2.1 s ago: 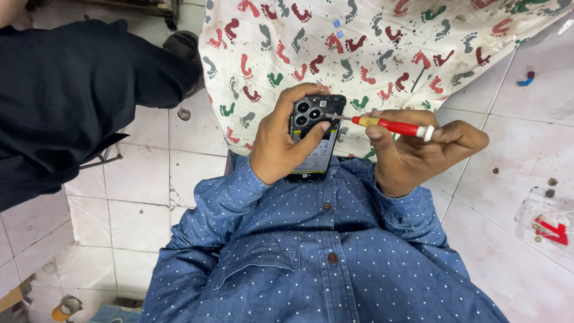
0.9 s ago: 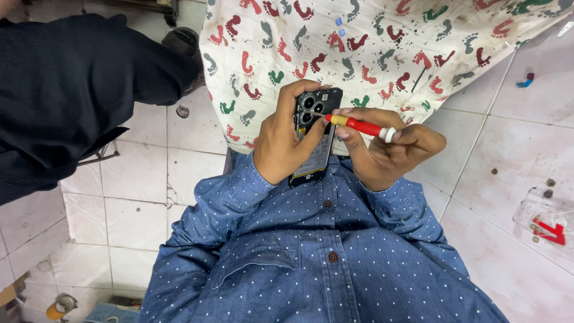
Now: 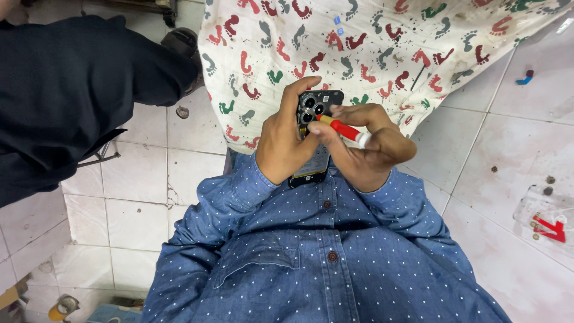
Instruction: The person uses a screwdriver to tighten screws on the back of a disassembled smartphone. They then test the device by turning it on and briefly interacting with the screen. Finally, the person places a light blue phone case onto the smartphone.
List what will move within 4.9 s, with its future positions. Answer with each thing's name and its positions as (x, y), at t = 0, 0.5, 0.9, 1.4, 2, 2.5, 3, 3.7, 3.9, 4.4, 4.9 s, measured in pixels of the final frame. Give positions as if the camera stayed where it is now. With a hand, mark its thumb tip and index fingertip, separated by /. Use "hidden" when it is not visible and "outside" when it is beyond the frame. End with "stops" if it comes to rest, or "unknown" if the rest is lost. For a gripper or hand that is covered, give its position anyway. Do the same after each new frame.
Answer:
red and yellow screwdriver: (342, 128) (337, 130) (342, 128) (378, 126) (391, 136) (387, 127) (386, 120) (364, 125) (360, 123) (347, 115) (346, 126)
left hand: (321, 125)/(310, 76) (321, 126)/(308, 78) (320, 126)/(324, 86) (327, 127)/(328, 116) (325, 131)/(319, 125) (327, 131)/(321, 126) (325, 130)/(321, 124) (321, 117)/(317, 84) (323, 118)/(320, 84) (319, 116)/(315, 84) (320, 121)/(318, 88)
right hand: (320, 123)/(374, 126) (316, 126)/(366, 136) (318, 128)/(375, 134) (354, 130)/(375, 117) (379, 137)/(438, 145) (384, 126)/(434, 126) (382, 117)/(432, 117) (343, 124)/(365, 117) (340, 123)/(374, 119) (333, 120)/(377, 123) (331, 126)/(371, 130)

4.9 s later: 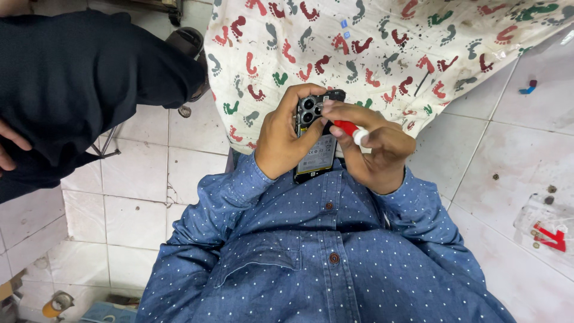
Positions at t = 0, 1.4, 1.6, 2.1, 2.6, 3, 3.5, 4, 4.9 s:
red and yellow screwdriver: (345, 127) (381, 123) (381, 123) (378, 123) (380, 130) (373, 130) (366, 127) (340, 130) (318, 127)
left hand: (320, 122)/(317, 90) (327, 124)/(325, 117) (326, 123)/(327, 117) (328, 123)/(328, 117) (315, 112)/(318, 113) (311, 108)/(315, 113) (292, 102)/(323, 87) (274, 99)/(320, 80) (269, 98)/(318, 77)
right hand: (331, 126)/(370, 130) (377, 122)/(422, 129) (375, 123)/(423, 128) (372, 124)/(420, 130) (374, 131)/(424, 140) (363, 130)/(414, 143) (351, 127)/(405, 134) (325, 133)/(375, 137) (302, 135)/(339, 134)

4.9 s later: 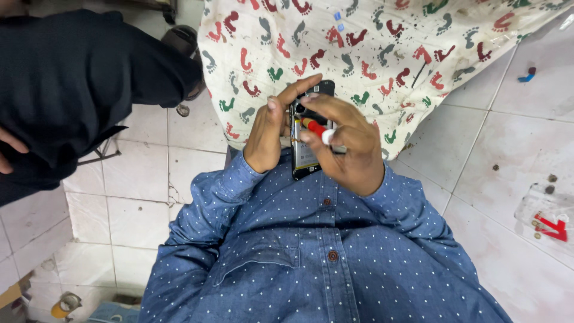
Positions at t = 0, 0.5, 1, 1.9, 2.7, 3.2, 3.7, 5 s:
red and yellow screwdriver: (315, 127) (313, 125) (351, 101) (376, 115) (374, 122) (374, 120) (386, 115) (366, 119)
left hand: (265, 100)/(315, 77) (263, 99)/(311, 78) (305, 108)/(318, 92) (316, 118)/(315, 114) (313, 112)/(316, 114) (314, 117)/(313, 116) (324, 122)/(323, 89) (324, 123)/(322, 88)
right hand: (299, 135)/(335, 134) (298, 133)/(332, 136) (340, 106)/(384, 100) (370, 113)/(418, 117) (369, 120)/(416, 127) (370, 118)/(417, 122) (369, 112)/(424, 122) (347, 115)/(397, 129)

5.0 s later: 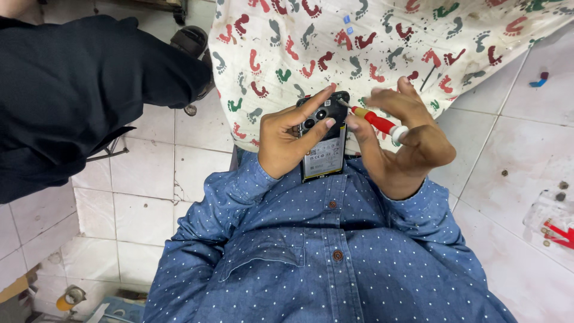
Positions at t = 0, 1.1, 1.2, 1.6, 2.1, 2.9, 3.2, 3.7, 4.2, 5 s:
red and yellow screwdriver: (373, 119) (396, 113) (389, 115) (387, 114) (391, 131) (375, 144) (376, 143) (382, 130) (393, 121) (375, 123)
left hand: (329, 123)/(329, 87) (333, 127)/(335, 101) (330, 123)/(332, 105) (325, 125)/(322, 120) (318, 119)/(322, 115) (318, 117)/(321, 112) (317, 116)/(320, 111) (322, 120)/(328, 103) (323, 119)/(328, 88) (323, 119)/(329, 95)
right hand: (354, 115)/(405, 129) (382, 109)/(440, 119) (378, 111)/(434, 119) (381, 110)/(430, 109) (378, 127)/(435, 137) (366, 142)/(415, 156) (369, 141)/(416, 158) (368, 129)/(427, 140) (375, 116)/(431, 140) (359, 120)/(407, 133)

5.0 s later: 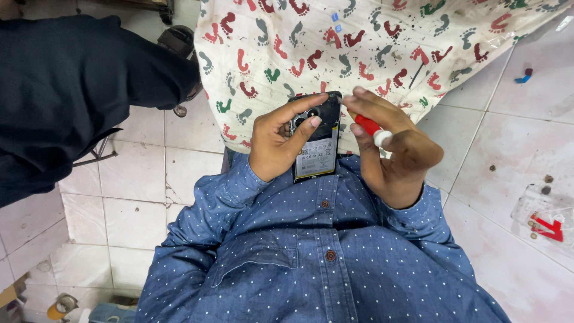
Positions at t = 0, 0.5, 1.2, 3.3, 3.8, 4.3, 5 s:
black disassembled smartphone: (315, 136) (317, 138) (320, 137) (315, 128) (318, 129) (315, 130) (304, 126)
red and yellow screwdriver: (366, 124) (367, 129) (399, 62) (329, 75) stops
light blue phone case: hidden hidden hidden hidden hidden outside (355, 54)
left hand: (316, 120)/(322, 96) (318, 121)/(323, 98) (314, 120)/(306, 71) (290, 115)/(315, 85) (293, 118)/(317, 88) (291, 116)/(314, 89) (267, 105)/(295, 79)
right hand: (351, 121)/(398, 134) (356, 131)/(369, 109) (391, 59)/(434, 39) unknown

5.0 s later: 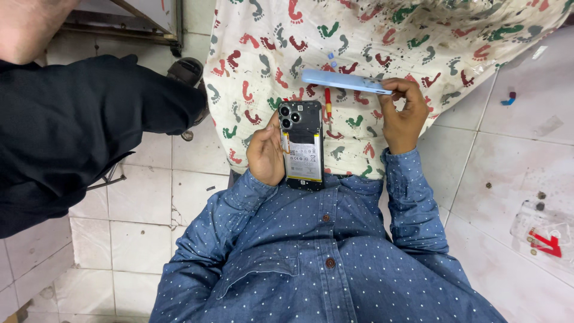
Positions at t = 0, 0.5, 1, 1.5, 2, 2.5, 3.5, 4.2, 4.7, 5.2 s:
black disassembled smartphone: (302, 145) (303, 146) (307, 144) (315, 149) (339, 159) (310, 106) (305, 95) (303, 102) stops
light blue phone case: (346, 82) (399, 105) (349, 116) (359, 112) (398, 144) (335, 101) (308, 90) (306, 99) stops
left hand: (268, 127)/(293, 104) (266, 126)/(296, 106) (264, 125)/(303, 106) (270, 118)/(323, 112) (298, 122)/(351, 122) (273, 82)/(313, 68) (267, 85)/(300, 54) (273, 84)/(310, 63) (278, 89)/(302, 64) (272, 88)/(294, 61)
right hand: (384, 91)/(389, 86) (415, 93)/(451, 78) (354, 118)/(358, 102) (383, 112)/(362, 100) (421, 156)/(402, 125) (333, 136)/(341, 99) (306, 132)/(304, 100) (304, 131)/(335, 107) (304, 130)/(325, 114) (301, 132)/(304, 112)

